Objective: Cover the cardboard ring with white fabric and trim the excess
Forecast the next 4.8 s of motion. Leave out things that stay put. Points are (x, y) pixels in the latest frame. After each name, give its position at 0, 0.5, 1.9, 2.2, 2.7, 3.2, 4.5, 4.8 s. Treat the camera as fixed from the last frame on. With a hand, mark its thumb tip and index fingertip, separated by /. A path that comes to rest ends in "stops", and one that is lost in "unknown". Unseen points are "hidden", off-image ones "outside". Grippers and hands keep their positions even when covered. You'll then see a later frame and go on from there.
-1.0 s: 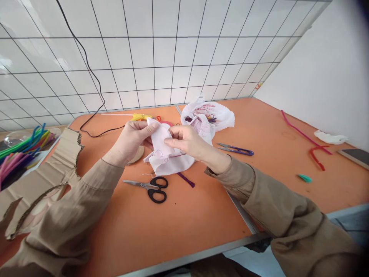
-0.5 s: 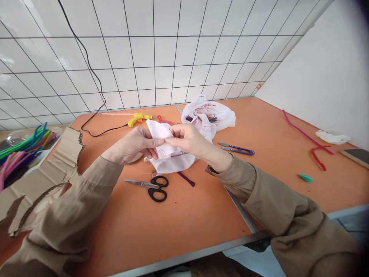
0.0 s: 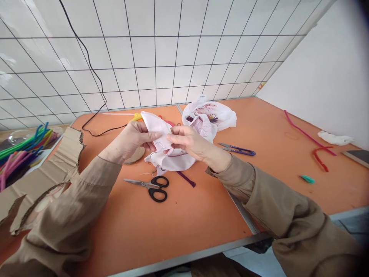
black-handled scissors: (150, 185) (150, 185) (150, 185) (150, 185) (147, 187) (150, 208) (180, 173) (175, 175)
small white fabric piece: (158, 131) (157, 133) (156, 135) (151, 135) (156, 137) (142, 148) (137, 148) (139, 148)
large white printed cloth: (178, 158) (178, 158) (179, 160) (192, 144) stops
left hand: (165, 135)/(162, 137) (156, 121)/(156, 136) (168, 139)/(163, 142) (162, 135)/(160, 139) (164, 136)/(164, 135) (152, 144)/(150, 142) (148, 144)/(145, 143) (150, 143)/(147, 143)
right hand: (162, 139)/(169, 142) (164, 142)/(173, 143) (168, 133)/(173, 137) (161, 187)/(160, 192) (163, 190)/(159, 193) (170, 194)/(162, 204) (186, 178)/(173, 183) (180, 180)/(170, 184)

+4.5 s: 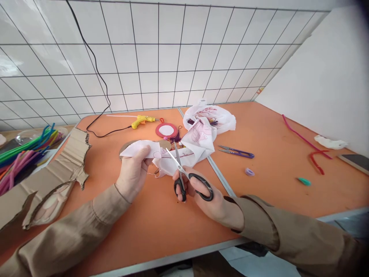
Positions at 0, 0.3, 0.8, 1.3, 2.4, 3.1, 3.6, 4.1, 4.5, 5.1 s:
small white fabric piece: (142, 149) (144, 148) (151, 154) (153, 155) stops
left hand: (153, 145)/(149, 145) (155, 144)/(151, 145) (161, 151)/(161, 155) (163, 152)/(164, 156) (164, 154)/(167, 148) (164, 153)/(167, 150) (166, 154)/(167, 152) (167, 155)/(165, 159) (166, 154)/(165, 158) (165, 153)/(166, 158)
right hand: (188, 177)/(176, 182) (183, 179)/(173, 184) (177, 182)/(169, 179) (178, 179)/(173, 174) (185, 181)/(173, 179) (188, 184)/(171, 182) (188, 180)/(173, 181) (192, 182)/(174, 181) (188, 185)/(174, 183) (192, 186)/(175, 183)

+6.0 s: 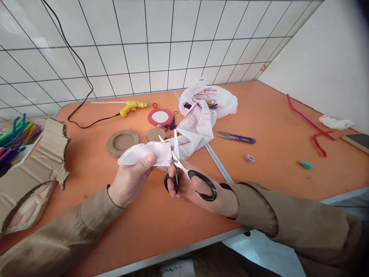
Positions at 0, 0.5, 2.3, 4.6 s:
black-handled scissors: (181, 168) (181, 167) (180, 164) (192, 149)
small white fabric piece: (146, 153) (146, 153) hidden (140, 148)
right hand: (198, 179)/(172, 178) (196, 180)/(171, 177) (198, 172)/(171, 176) (204, 155)/(183, 163)

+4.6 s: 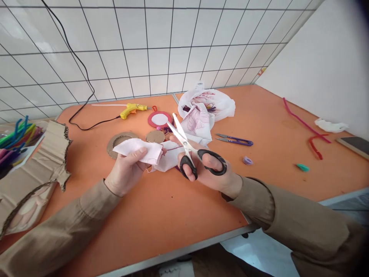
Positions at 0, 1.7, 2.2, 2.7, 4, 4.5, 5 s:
black-handled scissors: (190, 151) (152, 103) (138, 84) hidden (155, 190) stops
small white fabric piece: (140, 149) (131, 144) (138, 148) (149, 163) (142, 157) (153, 160) (155, 160)
left hand: (150, 146)/(156, 148) (145, 139)/(144, 141) (152, 145)/(155, 148) (164, 168)/(167, 176) (155, 158)/(158, 161) (155, 153)/(157, 163) (152, 150)/(151, 164)
right hand: (201, 157)/(182, 165) (147, 93)/(155, 95) (128, 74)/(133, 94) unknown

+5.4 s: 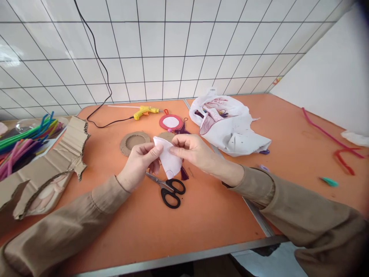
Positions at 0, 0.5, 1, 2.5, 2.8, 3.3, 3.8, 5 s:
small white fabric piece: (168, 156) (169, 155) (168, 157) (172, 160) (171, 159) (173, 159) (175, 159) (157, 138)
left hand: (168, 146)/(163, 160) (173, 150)/(168, 159) (168, 145)/(161, 158) (170, 149)/(166, 161) (168, 148)/(165, 162) (173, 147)/(170, 158) (174, 153)/(174, 163) (162, 142)/(154, 144)
right hand: (168, 148)/(176, 153) (169, 148)/(177, 152) (167, 151)/(182, 154) (181, 150)/(169, 153) (171, 149)/(170, 153) (171, 150)/(174, 156) (170, 149)/(176, 157) (169, 190)/(175, 188)

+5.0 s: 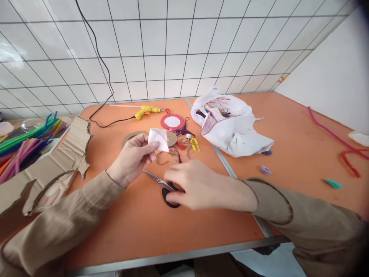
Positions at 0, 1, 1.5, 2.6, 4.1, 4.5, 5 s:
black-handled scissors: (165, 185) (159, 189) (163, 186) (184, 127) (183, 129) (186, 125) (182, 137)
small white fabric piece: (158, 139) (150, 120) (153, 105) (149, 105) (154, 109) (152, 105) (155, 106)
left hand: (163, 143)/(155, 145) (153, 127)/(154, 122) (157, 112)/(158, 103) (156, 112)/(155, 106) (165, 114)/(161, 111) (164, 111)/(159, 111) (165, 108)/(161, 107)
right hand: (169, 190)/(175, 188) (182, 192)/(174, 196) (185, 188)/(177, 193) (181, 139)/(178, 135) (174, 140)/(177, 135) (177, 138)/(174, 133) (177, 150)/(177, 137)

